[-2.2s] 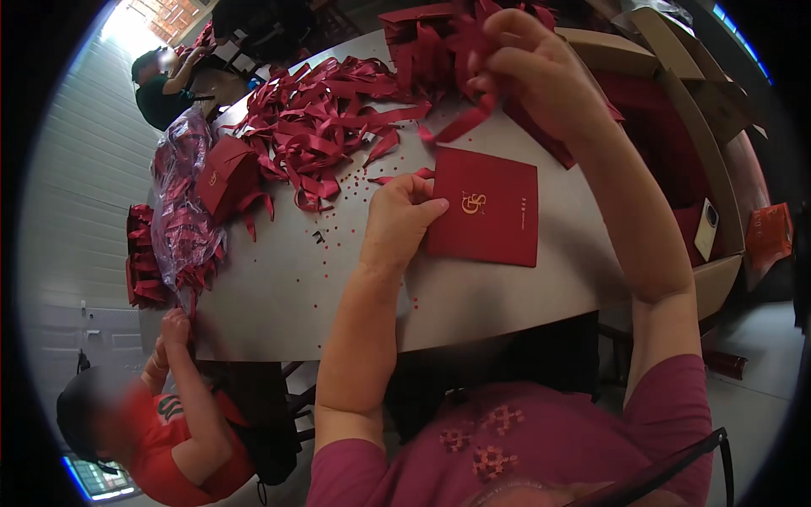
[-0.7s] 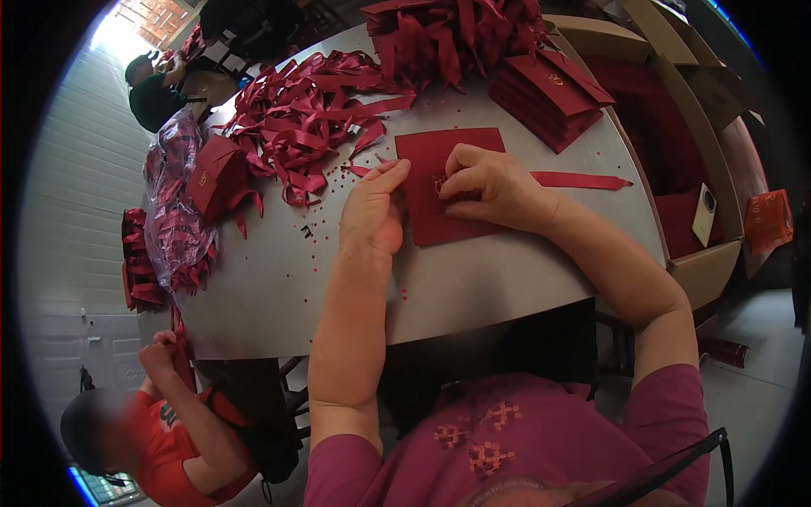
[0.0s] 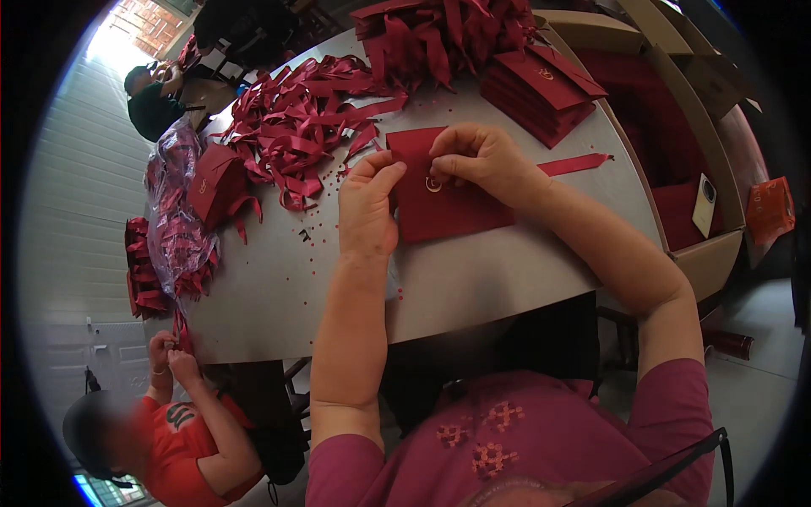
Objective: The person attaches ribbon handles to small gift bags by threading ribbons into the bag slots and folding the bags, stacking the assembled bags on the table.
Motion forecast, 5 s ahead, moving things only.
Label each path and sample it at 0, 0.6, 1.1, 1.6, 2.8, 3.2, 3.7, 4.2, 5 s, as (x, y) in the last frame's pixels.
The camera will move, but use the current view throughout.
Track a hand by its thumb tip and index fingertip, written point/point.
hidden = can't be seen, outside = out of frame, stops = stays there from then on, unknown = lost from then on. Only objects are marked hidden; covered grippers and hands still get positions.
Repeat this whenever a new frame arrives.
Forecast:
red gift bag with gold logo: (449, 185) (457, 195) (460, 196) (456, 201) (482, 201) (470, 201) (471, 203) (474, 203) (481, 201)
red satin ribbon: (545, 170) (525, 169) (522, 172) (533, 165) (541, 166) (520, 176) (546, 146) (496, 140) (505, 141)
left hand: (402, 164)/(397, 152) (411, 171)/(411, 163) (408, 174)/(415, 169) (402, 168)/(410, 162) (423, 182)/(428, 174) (412, 180)/(410, 175) (411, 183)/(413, 178) (409, 185)/(409, 178) (433, 227)/(425, 227)
right hand: (439, 161)/(434, 156) (429, 166)/(428, 166) (425, 171)/(423, 166) (431, 168)/(430, 164) (432, 175)/(442, 163) (533, 189)/(522, 162) (675, 142)/(651, 113) (453, 204)/(443, 200) (460, 208)/(448, 200)

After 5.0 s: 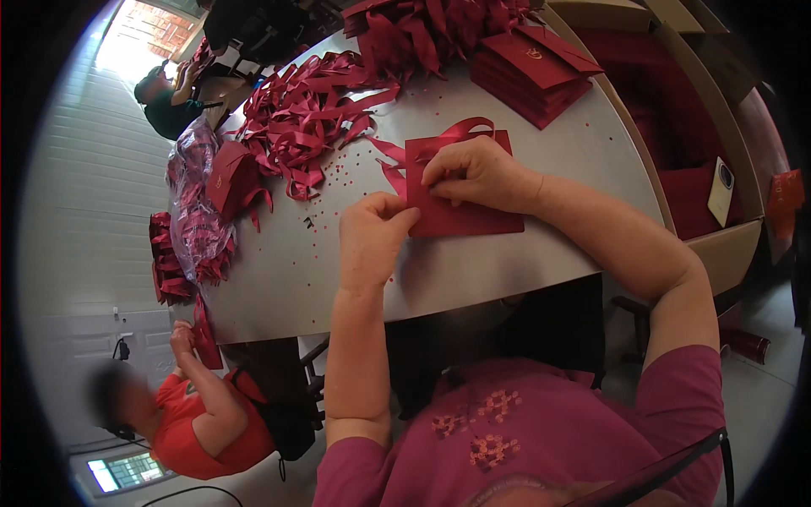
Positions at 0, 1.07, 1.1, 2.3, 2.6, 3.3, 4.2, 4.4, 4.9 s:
red gift bag with gold logo: (463, 185) (452, 184) (451, 182) (448, 180) (446, 178) (434, 179) (432, 158) (434, 163) (441, 164)
red satin ribbon: (483, 124) (486, 123) (485, 123) (463, 123) (453, 122) (443, 124) (436, 120) (433, 123) (422, 122)
left hand: (416, 212)/(410, 212) (407, 197)/(401, 186) (402, 194)/(395, 183) (407, 199)/(410, 192) (410, 201)/(412, 197) (402, 199)/(408, 198) (395, 191)/(403, 182) (402, 198)/(409, 187) (402, 203)/(412, 193)
right hand: (441, 193)/(428, 185) (440, 193)/(430, 186) (439, 194)/(428, 188) (432, 199)/(429, 194) (424, 209)/(423, 200) (423, 197)/(425, 193) (417, 192)/(415, 186) (418, 191)/(414, 185) (435, 125)/(432, 115)

